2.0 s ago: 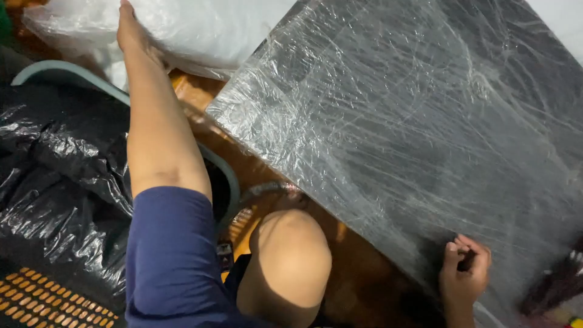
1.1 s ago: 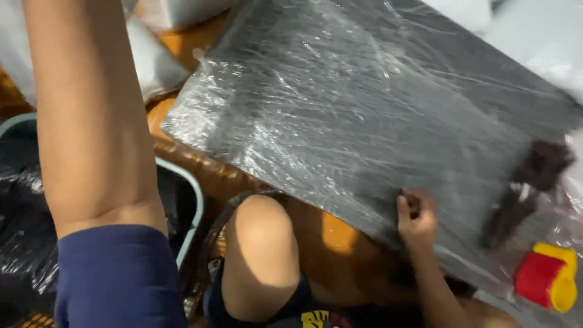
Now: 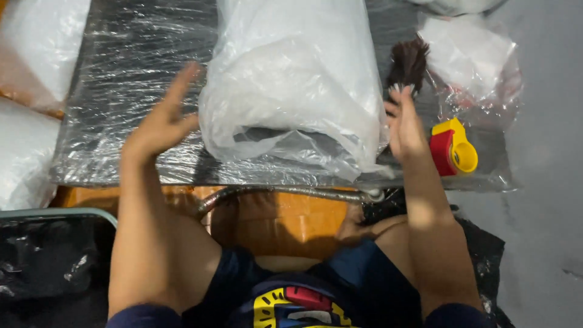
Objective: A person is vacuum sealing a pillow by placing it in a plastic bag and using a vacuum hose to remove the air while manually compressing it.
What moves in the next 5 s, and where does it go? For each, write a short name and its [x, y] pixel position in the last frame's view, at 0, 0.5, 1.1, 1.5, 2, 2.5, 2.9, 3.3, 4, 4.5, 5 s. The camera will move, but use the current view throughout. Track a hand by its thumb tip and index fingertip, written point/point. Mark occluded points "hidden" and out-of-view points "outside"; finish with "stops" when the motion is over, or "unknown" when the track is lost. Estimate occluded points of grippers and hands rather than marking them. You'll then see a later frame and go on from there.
white pillow in clear plastic bag: [293, 73] [299, 82] [291, 77] [294, 77] [306, 81] [299, 79] [300, 80] [293, 74] [285, 69] [289, 67] [291, 68]
brown feather duster: [407, 73] [407, 73] [407, 73] [407, 73] [407, 73] [407, 73] [407, 73] [407, 73] [407, 73] [405, 87] [404, 88]
left hand: [207, 118]/[200, 71] [244, 149]/[261, 112] [259, 175]/[258, 138] [277, 176]/[285, 163] [280, 165]/[278, 159] [271, 162]/[268, 155] [292, 204]/[288, 199] [294, 198]/[288, 184] [304, 159]/[256, 102] [304, 193]/[298, 146] [302, 195]/[297, 159]
right hand: [408, 91]/[395, 93] [341, 181]/[361, 148] [365, 194]/[364, 184] [369, 168]/[399, 142] [432, 168]/[433, 160] [432, 193]/[430, 164] [350, 212]/[358, 162] [404, 215]/[380, 210] [313, 175]/[332, 143] [387, 145]/[404, 139] [379, 146]/[406, 147]

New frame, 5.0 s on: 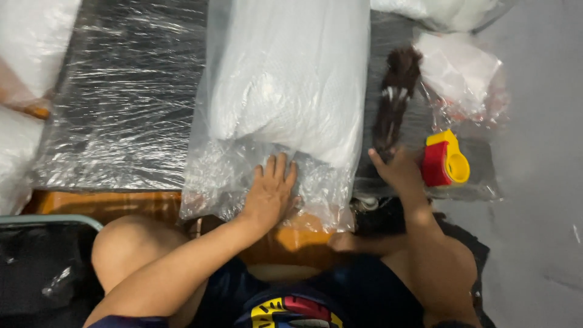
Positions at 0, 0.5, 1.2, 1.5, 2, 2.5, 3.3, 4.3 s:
brown feather duster: [396, 96] [393, 90] [335, 53] [310, 67] [268, 160] [300, 85] [210, 12] [355, 29]
left hand: [297, 201]/[292, 164] [297, 204]/[292, 163] [297, 207]/[294, 165] [296, 208]/[294, 165] [293, 210]/[288, 184] [294, 188]/[294, 168] [297, 185]/[290, 159] [299, 200]/[297, 168]
right hand: [372, 151]/[397, 153] [386, 132]/[402, 133] [373, 125]/[380, 118] [366, 138]/[358, 120] [352, 160]/[332, 147] [370, 132]/[366, 116] [312, 33]/[300, 20] [393, 82]/[395, 70]

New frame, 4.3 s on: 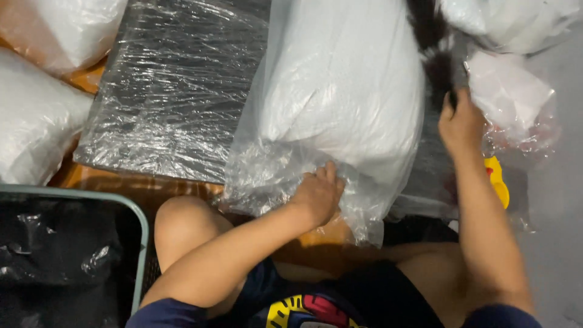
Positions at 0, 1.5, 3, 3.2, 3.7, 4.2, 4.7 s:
white pillow in clear plastic bag: [344, 80] [339, 88] [340, 85] [338, 89] [340, 94] [342, 85] [349, 88]
brown feather duster: [433, 44] [314, 192] [444, 72] [369, 94] [315, 157] [435, 102] [438, 99]
left hand: [332, 208]/[335, 175] [254, 80]/[240, 82] [322, 149]/[286, 108] [280, 105]/[245, 85] [252, 82]/[225, 76] [304, 113]/[250, 93] [323, 108]/[269, 96]
right hand: [448, 101]/[453, 88] [385, 215]/[382, 194] [433, 130]/[432, 135] [395, 167]/[400, 167] [379, 207]/[367, 190] [414, 151]/[407, 160] [392, 150]/[391, 158]

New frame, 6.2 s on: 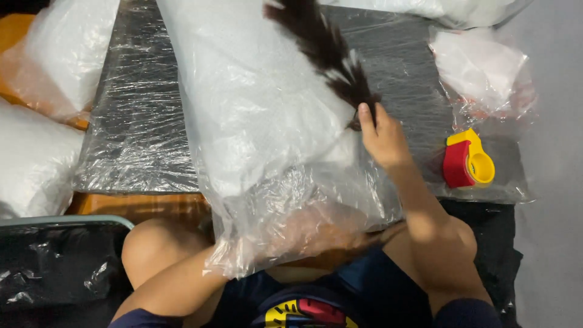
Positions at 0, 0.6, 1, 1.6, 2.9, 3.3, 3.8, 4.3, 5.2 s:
white pillow in clear plastic bag: [264, 96] [260, 98] [257, 99] [263, 99] [280, 112] [280, 105] [286, 108] [292, 117] [281, 124]
brown feather duster: [326, 53] [271, 173] [259, 166] [362, 67] [282, 74] [329, 16] [410, 71] [364, 118] [273, 177]
left hand: [343, 256]/[356, 224] [306, 224]/[308, 210] [282, 244]/[278, 246] [258, 144]/[215, 113] [309, 192]/[274, 128] [310, 193]/[275, 130] [296, 192]/[273, 127] [220, 112]/[199, 99] [143, 93]/[164, 92]
right hand: [363, 109]/[368, 116] [353, 168]/[353, 164] [343, 172]/[336, 160] [372, 113]/[369, 123] [358, 87]/[361, 79] [380, 47]/[387, 47] [411, 123]/[409, 137] [389, 186]/[392, 187] [344, 224]/[358, 210]

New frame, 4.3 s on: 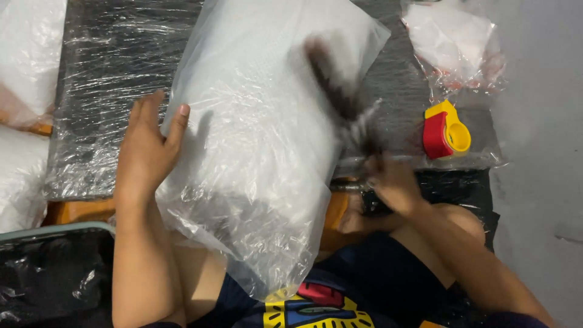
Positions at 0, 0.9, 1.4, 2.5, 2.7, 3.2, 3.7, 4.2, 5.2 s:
white pillow in clear plastic bag: [264, 105] [253, 114] [256, 115] [246, 101] [261, 90] [275, 73] [270, 62] [258, 77] [259, 87]
brown feather duster: [344, 98] [255, 169] [256, 69] [379, 40] [406, 50] [291, 79] [385, 61] [341, 64] [254, 132]
left hand: [186, 107]/[163, 95] [94, 94]/[120, 91] [194, 109]/[164, 87] [275, 164]/[240, 132] [286, 203]/[258, 199] [288, 145]/[252, 143] [304, 169]/[263, 130] [287, 188]/[259, 139] [106, 117]/[108, 119]
right hand: [375, 165]/[378, 166] [332, 209]/[346, 193] [328, 105]/[329, 93] [400, 82]/[401, 87] [416, 90]/[410, 101] [355, 130]/[357, 129] [381, 102]/[374, 109] [360, 139]/[362, 134] [325, 189]/[321, 170]

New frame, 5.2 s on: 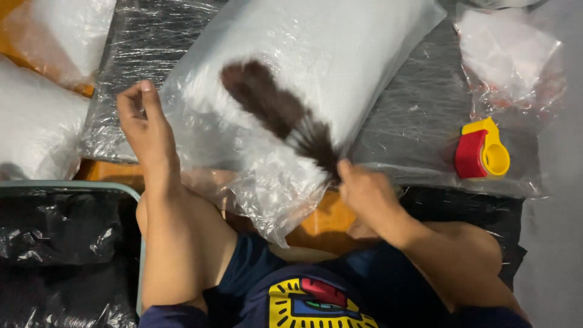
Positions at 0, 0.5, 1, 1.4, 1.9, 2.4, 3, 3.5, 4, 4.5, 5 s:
white pillow in clear plastic bag: [296, 73] [302, 67] [303, 70] [302, 67] [306, 69] [307, 70] [291, 75] [308, 75] [298, 57] [256, 33] [274, 24]
brown feather duster: [282, 118] [263, 98] [255, 52] outside outside [282, 95] [288, 174] [309, 103] [418, 56] [382, 46] [426, 45]
left hand: [147, 84]/[148, 87] [194, 87]/[181, 94] [264, 118]/[212, 101] [268, 121]/[219, 104] [286, 129]/[240, 112] [279, 137]/[238, 111] [181, 82]/[173, 78] [201, 85]/[186, 74] [333, 191]/[344, 149] [164, 122]/[177, 90] [237, 83]/[197, 55]
right hand: [345, 187]/[344, 167] [346, 125]/[342, 114] [334, 67]/[334, 52] [465, 18]/[474, 28] [373, 55]/[373, 41] [368, 116]/[362, 98] [366, 195]/[360, 179] [372, 168]/[379, 169] [407, 109]/[400, 113] [402, 108]/[404, 111] [430, 93]/[427, 101]

